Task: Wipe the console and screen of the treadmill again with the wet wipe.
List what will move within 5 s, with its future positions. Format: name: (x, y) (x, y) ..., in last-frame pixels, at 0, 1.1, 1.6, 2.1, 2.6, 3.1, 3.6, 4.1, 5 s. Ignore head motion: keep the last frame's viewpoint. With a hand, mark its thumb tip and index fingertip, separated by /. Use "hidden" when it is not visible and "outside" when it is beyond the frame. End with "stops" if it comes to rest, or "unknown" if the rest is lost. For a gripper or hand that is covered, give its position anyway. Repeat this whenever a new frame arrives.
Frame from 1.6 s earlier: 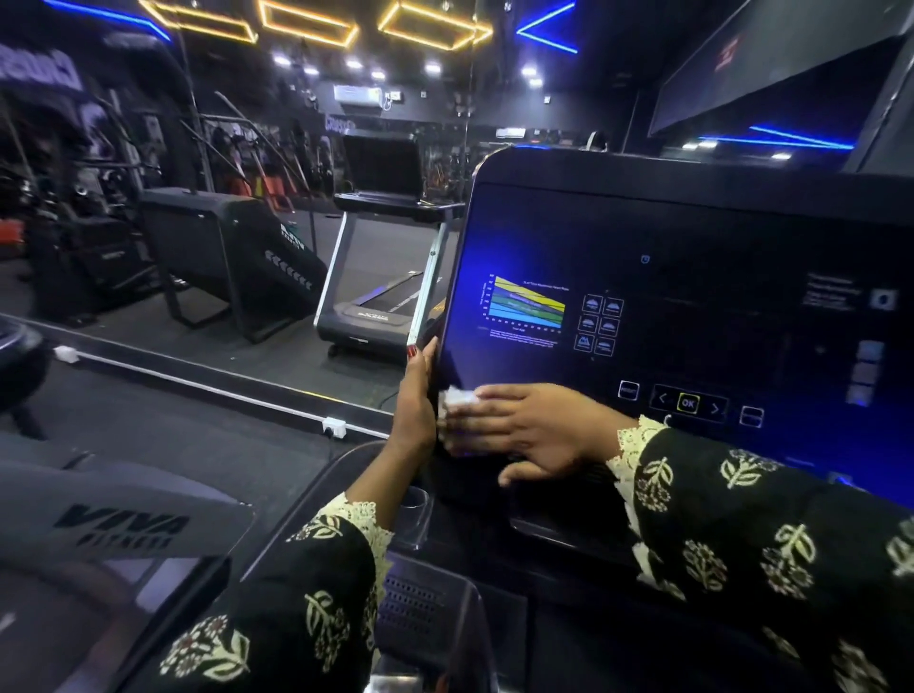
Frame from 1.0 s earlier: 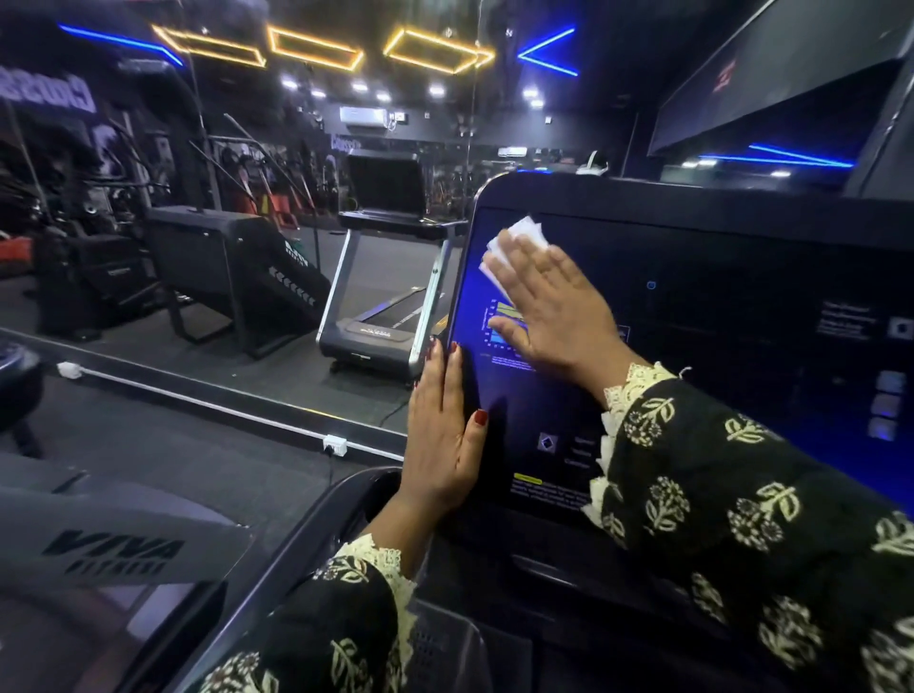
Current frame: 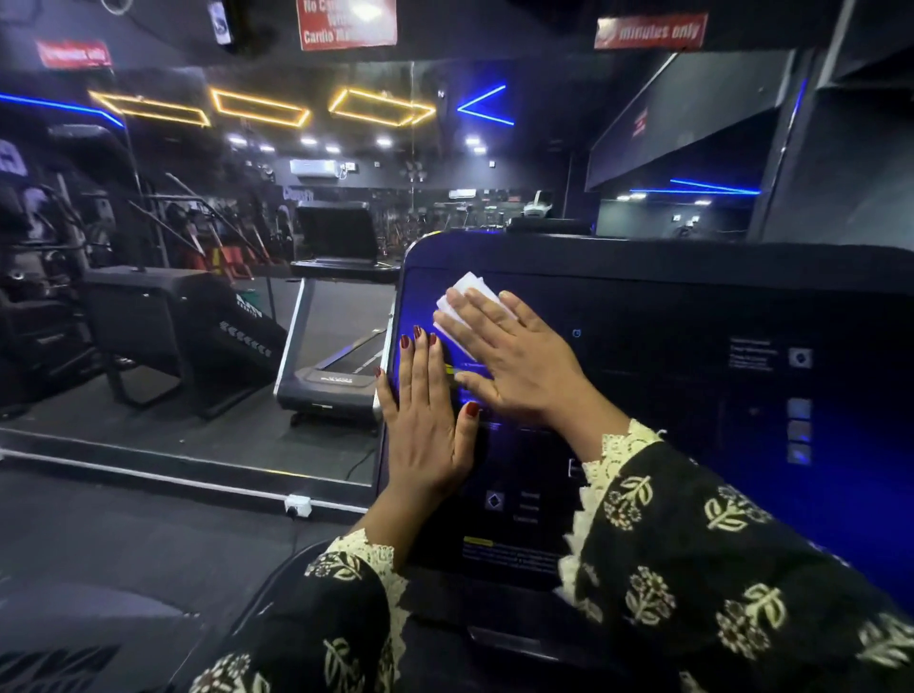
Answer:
white wet wipe: (470, 302) (802, 276) (855, 332) (869, 398) (884, 379) (679, 371) (564, 368) (525, 324) (418, 420)
left hand: (473, 393)/(434, 343) (615, 389)/(583, 331) (614, 399)/(582, 336) (626, 411)/(585, 344) (621, 438)/(593, 365) (552, 452)/(535, 384) (479, 444)/(471, 383) (449, 441)/(435, 382) (379, 423)/(342, 372)
right hand: (462, 366)/(456, 302) (725, 318)/(781, 264) (764, 388)/(842, 320) (795, 456)/(846, 382) (763, 412)/(840, 356) (622, 434)/(667, 355) (552, 436)/(551, 357) (497, 392)/(506, 321) (420, 516)/(397, 445)

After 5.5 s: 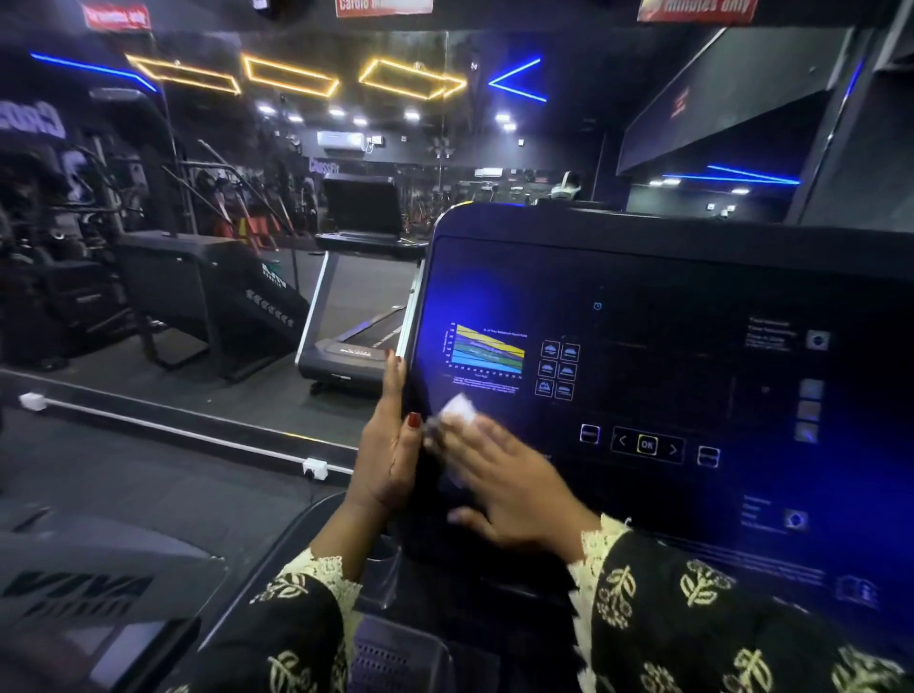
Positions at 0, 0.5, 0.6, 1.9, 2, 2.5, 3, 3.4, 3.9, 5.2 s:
white wet wipe: (454, 416) (455, 502) (461, 525) (547, 415) (583, 384) (538, 527) (584, 544) (641, 536) (665, 393) (846, 430)
left hand: (418, 405)/(392, 352) (432, 420)/(410, 369) (442, 428)/(422, 375) (508, 443)/(475, 390) (507, 442)/(475, 389) (506, 446)/(477, 391) (553, 503)/(551, 436) (576, 510)/(572, 442) (598, 457)/(577, 394) (652, 452)/(631, 387)
right hand: (446, 501)/(437, 427) (481, 589)/(442, 525) (499, 598)/(451, 543) (555, 474)/(536, 408) (576, 447)/(567, 381) (564, 590)/(526, 523) (611, 624)/(571, 549) (659, 623)/(626, 543) (604, 452)/(631, 381) (779, 457)/(841, 414)

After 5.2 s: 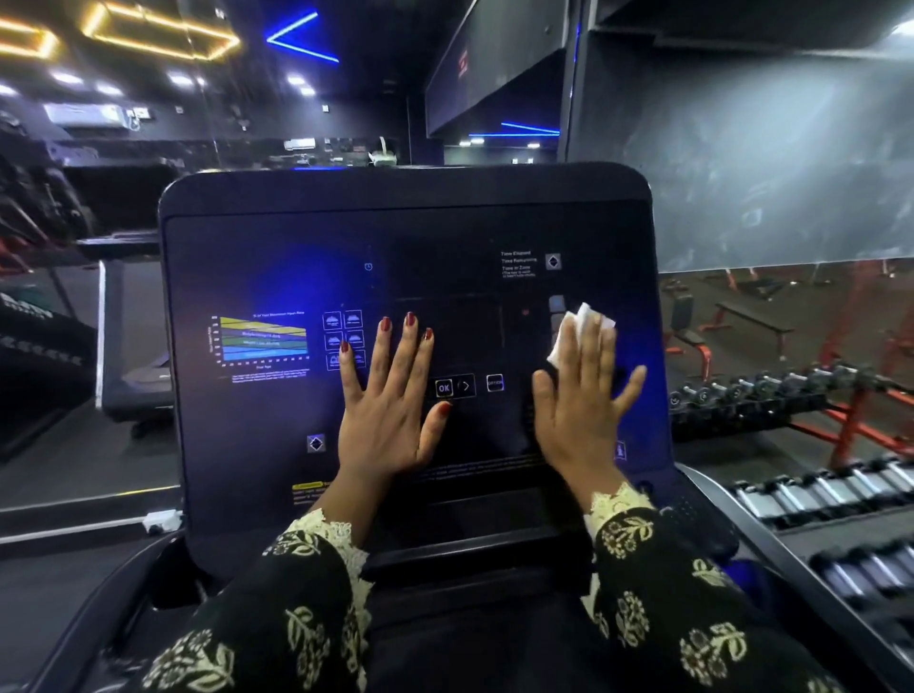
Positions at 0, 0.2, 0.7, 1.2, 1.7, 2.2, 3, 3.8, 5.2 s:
white wet wipe: (580, 332) (479, 406) (478, 478) (564, 494) (645, 464) (634, 418) (567, 292) (602, 191) (607, 456)
left hand: (444, 394)/(420, 339) (445, 395)/(422, 340) (452, 414)/(428, 358) (465, 423)/(432, 363) (475, 425)/(441, 361) (493, 410)/(468, 346) (480, 366)/(470, 301) (488, 351)/(467, 283) (496, 507)/(470, 436)
right hand: (541, 367)/(576, 319) (460, 472)/(468, 400) (463, 553)/(481, 470) (482, 525)/(553, 486) (571, 470)/(642, 451) (558, 436)/(617, 403) (513, 341)/(551, 286) (560, 229)/(594, 178) (542, 504)/(600, 452)

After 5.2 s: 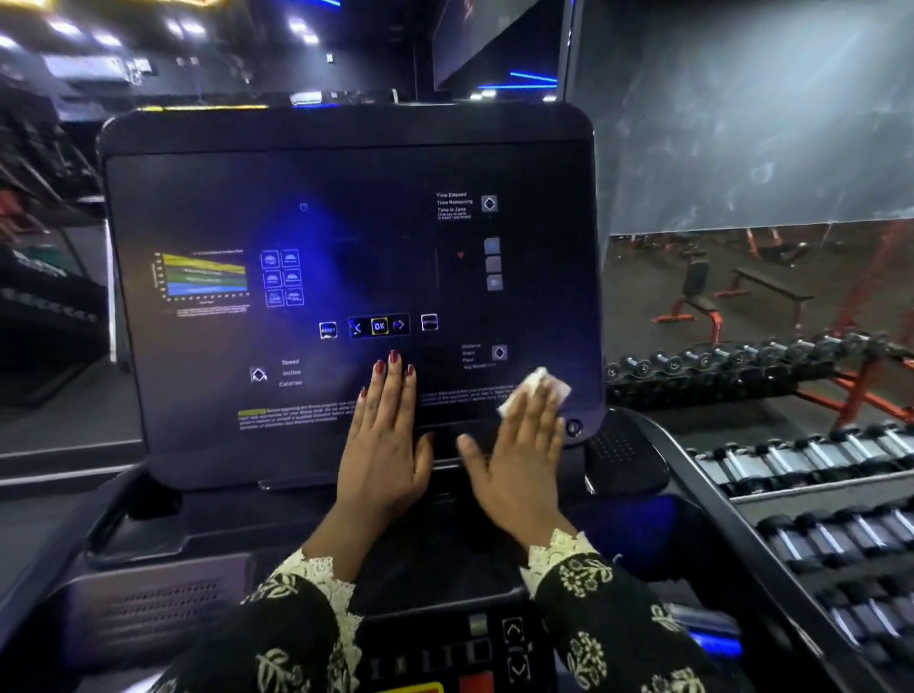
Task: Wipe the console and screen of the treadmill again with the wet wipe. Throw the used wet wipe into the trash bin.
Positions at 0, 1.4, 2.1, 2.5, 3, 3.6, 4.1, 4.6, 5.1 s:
white wet wipe: (534, 393) (527, 645) (308, 690) (458, 681) outside hidden hidden hidden hidden
left hand: (424, 435)/(405, 372) (325, 620)/(353, 575) (288, 610)/(343, 593) (323, 679)/(342, 593) outside/(453, 685) unknown
right hand: (468, 434)/(530, 390) outside/(511, 635) outside outside/(444, 681) outside unknown

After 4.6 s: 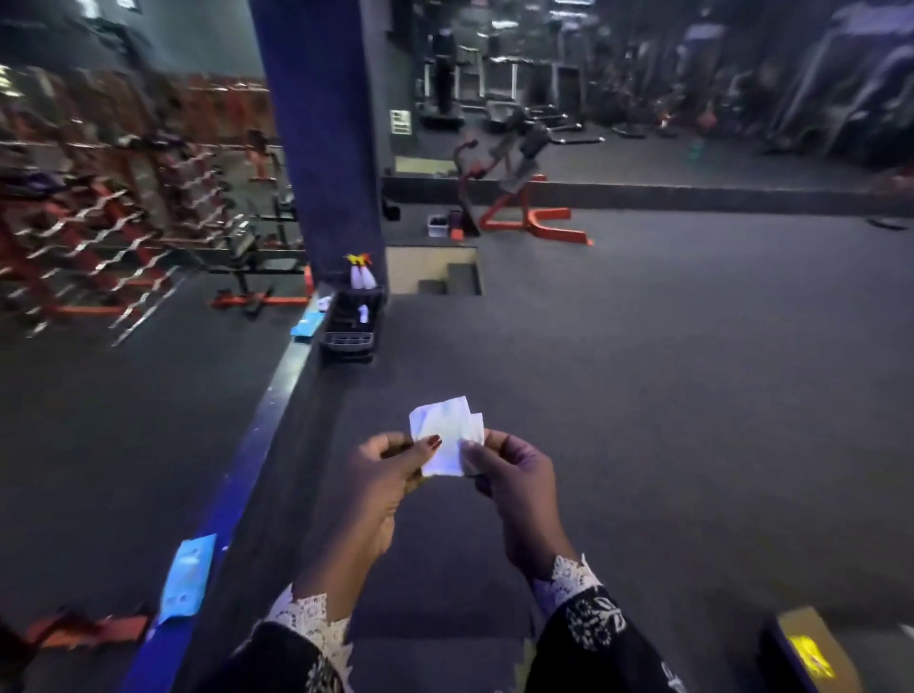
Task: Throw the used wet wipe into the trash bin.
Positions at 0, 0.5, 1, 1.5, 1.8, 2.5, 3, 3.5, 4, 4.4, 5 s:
white wet wipe: (447, 436) (563, 306) (573, 287) (621, 268) (672, 246) (770, 222) (886, 232) outside outside outside outside
left hand: (436, 442)/(427, 443) (549, 306)/(545, 305) (563, 290)/(562, 289) (612, 270)/(612, 270) (667, 251)/(668, 248) (761, 225)/(762, 223) (880, 232)/(878, 229) outside outside outside outside
right hand: (462, 449)/(458, 445) (577, 309)/(575, 307) (580, 293)/(579, 291) (625, 272)/(624, 272) (678, 249)/(678, 247) (765, 225)/(766, 225) (884, 234)/(886, 234) outside outside outside outside

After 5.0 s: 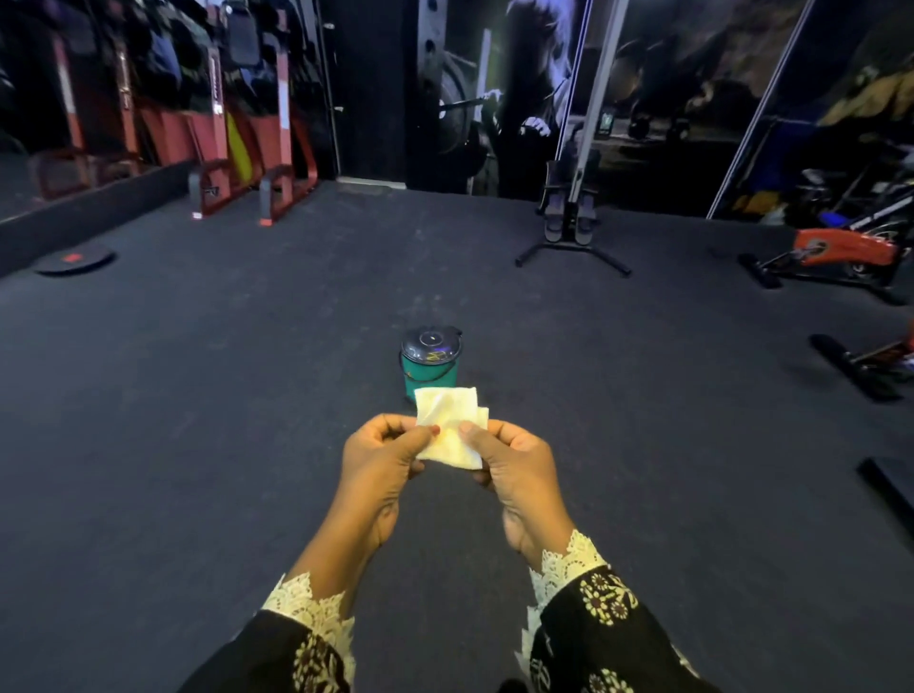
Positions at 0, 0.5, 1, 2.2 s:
white wet wipe: (451, 426) (421, 273) (407, 227) (431, 265)
left hand: (435, 432)/(427, 429) (411, 286)/(411, 281) (397, 229)/(396, 224) (413, 257)/(415, 257)
right hand: (460, 427)/(457, 432) (429, 280)/(426, 281) (412, 231)/(410, 232) (432, 265)/(433, 267)

